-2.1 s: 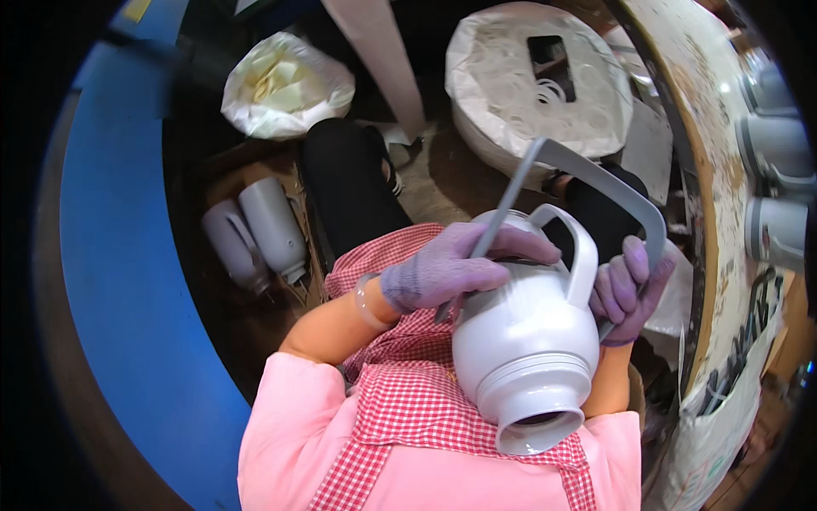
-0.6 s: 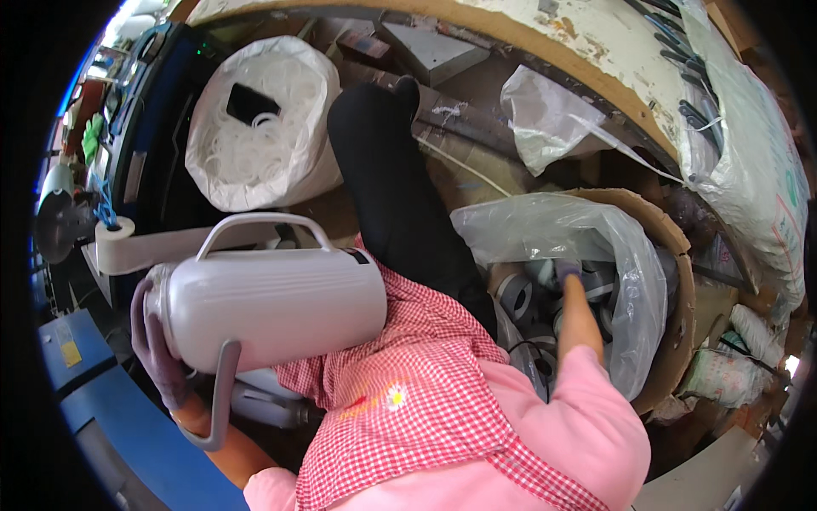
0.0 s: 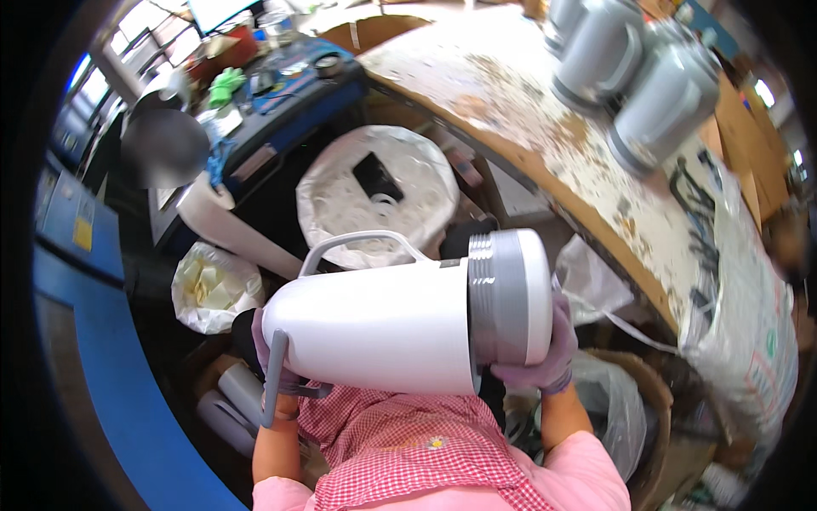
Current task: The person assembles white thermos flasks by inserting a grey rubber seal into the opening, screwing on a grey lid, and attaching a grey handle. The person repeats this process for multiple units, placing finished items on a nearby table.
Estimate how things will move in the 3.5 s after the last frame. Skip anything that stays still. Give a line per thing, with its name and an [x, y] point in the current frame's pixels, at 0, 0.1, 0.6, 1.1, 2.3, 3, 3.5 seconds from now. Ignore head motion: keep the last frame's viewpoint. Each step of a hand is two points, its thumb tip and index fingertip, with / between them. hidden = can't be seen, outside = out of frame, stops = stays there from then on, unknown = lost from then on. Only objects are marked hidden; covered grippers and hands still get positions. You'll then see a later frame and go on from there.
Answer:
white thermos flask shell: [373, 327] [360, 322] [368, 357] [346, 274] [338, 380] [540, 230] [692, 152]
grey U-shaped carry handle: [272, 390] [268, 388] [254, 360] [267, 378] [110, 349] [414, 320] hidden
grey and white screw-on flask base: [513, 298] [505, 301] [503, 390] [511, 236] [458, 338] [583, 252] [640, 203]
left hand: [282, 331]/[266, 309] [277, 326]/[268, 305] [321, 320]/[330, 303] [228, 304]/[237, 278] [244, 470]/[197, 432] [378, 309]/[394, 320] [179, 353]/[195, 331]
right hand: [491, 370]/[538, 297] [477, 376]/[524, 305] [484, 424]/[501, 428] [487, 300]/[508, 243] [408, 300]/[397, 288] [658, 315]/[616, 276] [686, 198]/[700, 193]

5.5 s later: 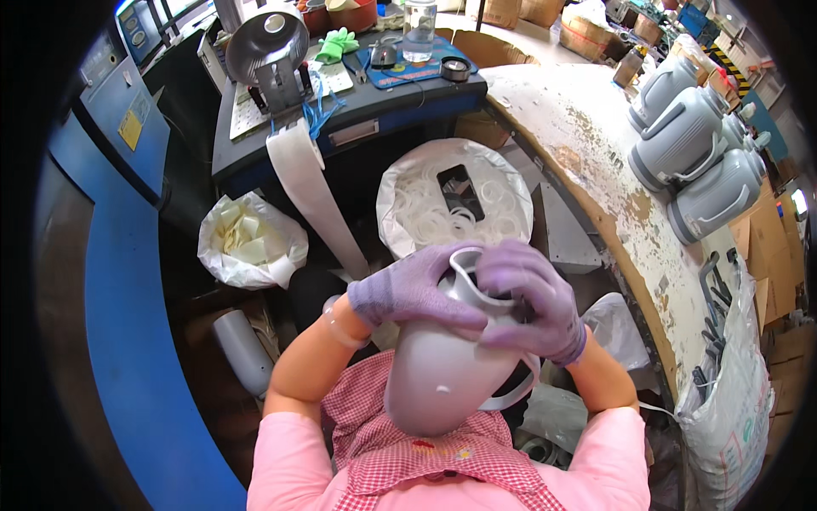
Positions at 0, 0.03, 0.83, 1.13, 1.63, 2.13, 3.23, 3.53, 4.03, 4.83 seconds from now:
white thermos flask shell: [449, 351] [449, 353] [380, 290] [347, 287] [384, 293] [397, 336] [407, 307] [354, 237] [408, 279] [406, 281]
translucent rubber seal ring: hidden hidden hidden hidden [427, 232] [441, 317] [414, 338] hidden hidden hidden
thin grey plastic strip: [519, 308] [519, 308] [625, 39] hidden hidden hidden hidden hidden hidden hidden
left hand: [477, 321]/[490, 257] [481, 328]/[494, 265] [371, 282]/[384, 231] [339, 318]/[323, 249] [398, 328]/[386, 266] [412, 365]/[398, 300] [436, 353]/[399, 289] [354, 318]/[266, 278] [391, 374]/[358, 334] [397, 376]/[348, 328]
right hand: [492, 339]/[492, 270] [489, 354]/[486, 285] [639, 68]/[642, 51] [470, 138]/[468, 127] [432, 227]/[428, 216] [461, 350]/[459, 338] [431, 376]/[418, 359] [510, 178]/[495, 147] [306, 149]/[292, 133] [291, 148]/[293, 143]

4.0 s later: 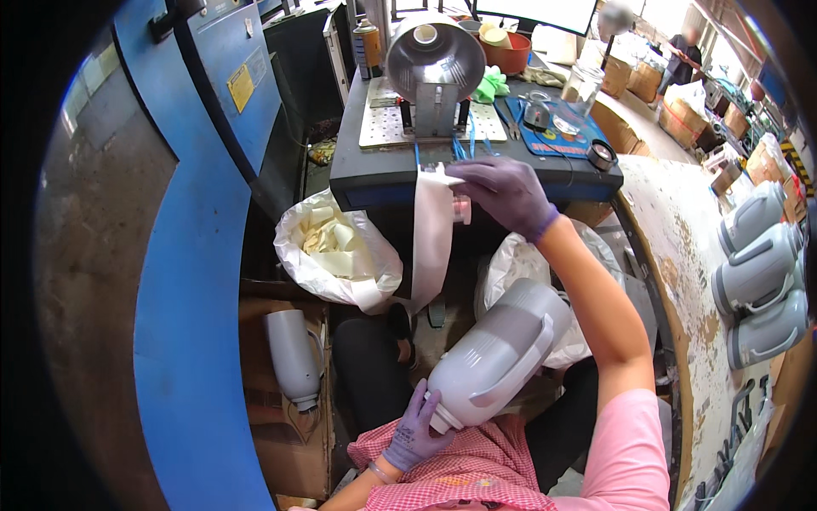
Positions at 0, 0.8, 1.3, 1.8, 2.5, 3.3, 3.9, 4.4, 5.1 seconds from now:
white thermos flask shell: [500, 351] [499, 352] [492, 364] [474, 367] [473, 367] [495, 342] [680, 199] [487, 26] [423, 54]
white thermos flask shell: [434, 59] [434, 59] [434, 59] [434, 59] [434, 59] [434, 59] [416, 58] [272, 149] [281, 265]
shiny label sticker: hidden [434, 204] [553, 321] [537, 313] [538, 312] hidden hidden hidden hidden
left hand: [453, 432]/[438, 390] [460, 437]/[429, 382] [464, 439]/[436, 386] [452, 438]/[424, 388] [455, 438]/[426, 387] [346, 350]/[355, 317] [392, 78]/[371, 73] [309, 223]/[297, 209] [362, 352]/[326, 312]
right hand: [459, 203]/[449, 180] [440, 194]/[442, 188] [574, 327]/[569, 327] [562, 320]/[556, 323] [558, 319]/[557, 322] [601, 354]/[599, 330] [696, 273]/[696, 249] [529, 57]/[523, 60] [464, 107]/[479, 67]

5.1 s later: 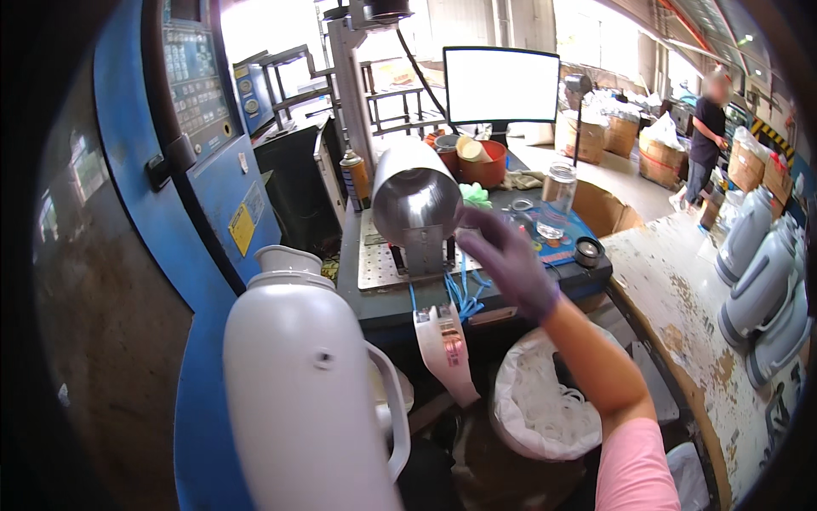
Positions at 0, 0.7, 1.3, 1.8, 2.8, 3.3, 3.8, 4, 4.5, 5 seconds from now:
white thermos flask shell: [309, 396] outside [608, 494] outside outside outside outside outside [505, 444] [535, 506]
grey U-shaped carry handle: hidden [777, 412] [764, 410] hidden [591, 459] [589, 463] outside [408, 500] [314, 437] [386, 502]
left hand: [389, 468]/[352, 433] [483, 481]/[501, 425] [539, 496]/[543, 441] outside outside/[542, 500] outside/[548, 505] outside/[520, 459] outside/[545, 485] [419, 446]/[412, 404] [453, 495]/[445, 455]

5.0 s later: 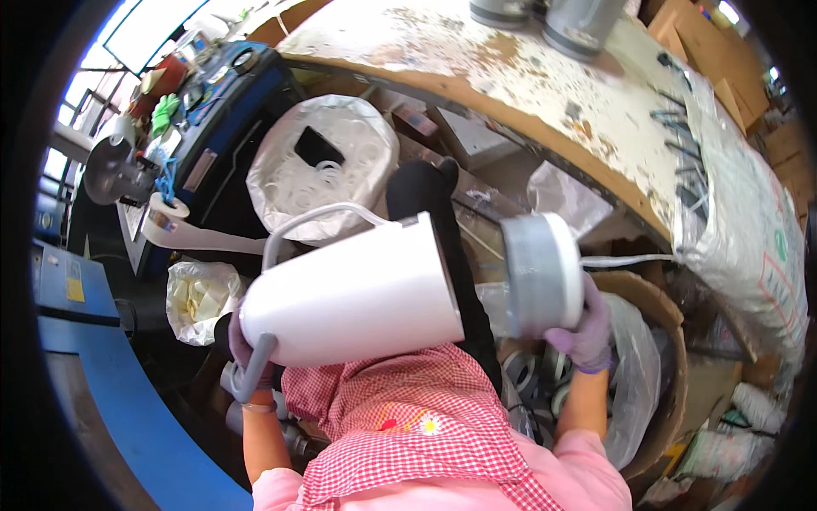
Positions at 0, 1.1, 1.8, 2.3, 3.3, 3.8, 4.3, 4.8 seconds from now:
white thermos flask shell: [351, 296] [248, 245] [223, 342] [472, 76] [587, 37] [621, 30] stops
white thermos flask shell: [254, 389] [254, 389] [254, 389] [254, 389] [254, 389] [255, 363] [262, 307] [275, 320]
grey U-shaped carry handle: [249, 377] [158, 300] [93, 368] [387, 176] hidden hidden hidden hidden
grey and white screw-on flask base: [543, 275] [401, 188] [415, 220] [425, 242] [543, 124] [585, 84] stops
left hand: [261, 334]/[238, 306] [196, 294]/[201, 275] [157, 422]/[138, 348] [320, 332]/[321, 285] [300, 414]/[320, 416] [231, 356]/[240, 356] [175, 302]/[196, 268] [270, 307]/[277, 240]
right hand: [539, 336]/[559, 279] [410, 281]/[381, 189] [333, 332]/[307, 295] [643, 135]/[594, 96] [426, 119]/[422, 95] [323, 243]/[318, 227] [354, 284]/[328, 274] [267, 304]/[252, 279]

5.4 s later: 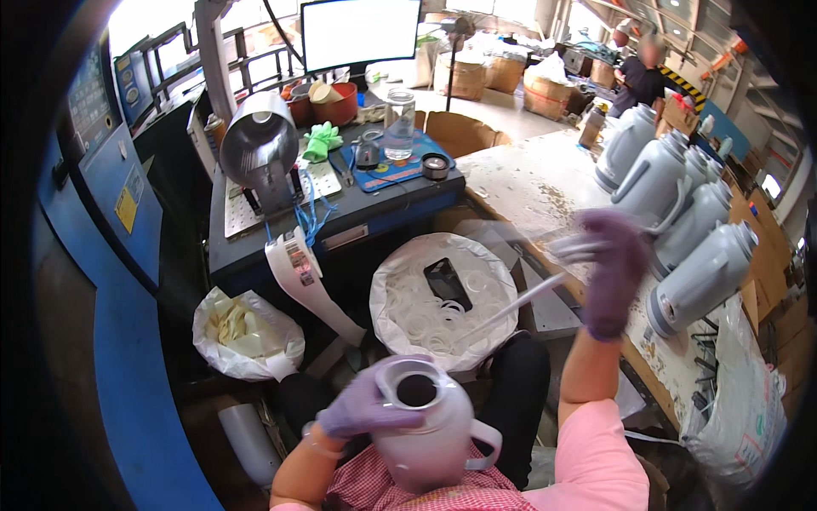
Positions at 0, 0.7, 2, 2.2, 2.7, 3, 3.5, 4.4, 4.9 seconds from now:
white thermos flask shell: [421, 424] [370, 410] [373, 393] [373, 390] [366, 393] [361, 376] [375, 344] [361, 367] [354, 369]
translucent rubber seal ring: hidden hidden [389, 401] [384, 399] [381, 402] hidden hidden [361, 360] [350, 358]
left hand: [423, 423]/[427, 366] [373, 422]/[346, 370] [412, 413]/[379, 376] [411, 411]/[374, 374] [400, 413]/[366, 377] [408, 405]/[367, 362] [389, 357]/[375, 340] [378, 373]/[349, 333] [370, 370]/[341, 333]
right hand: [588, 240]/[576, 225] [495, 279]/[498, 275] [406, 420]/[391, 408] [400, 407]/[386, 406] [392, 421]/[379, 406] [385, 405]/[381, 397] [389, 372]/[390, 369] [383, 378]/[369, 370] [362, 365]/[349, 362]

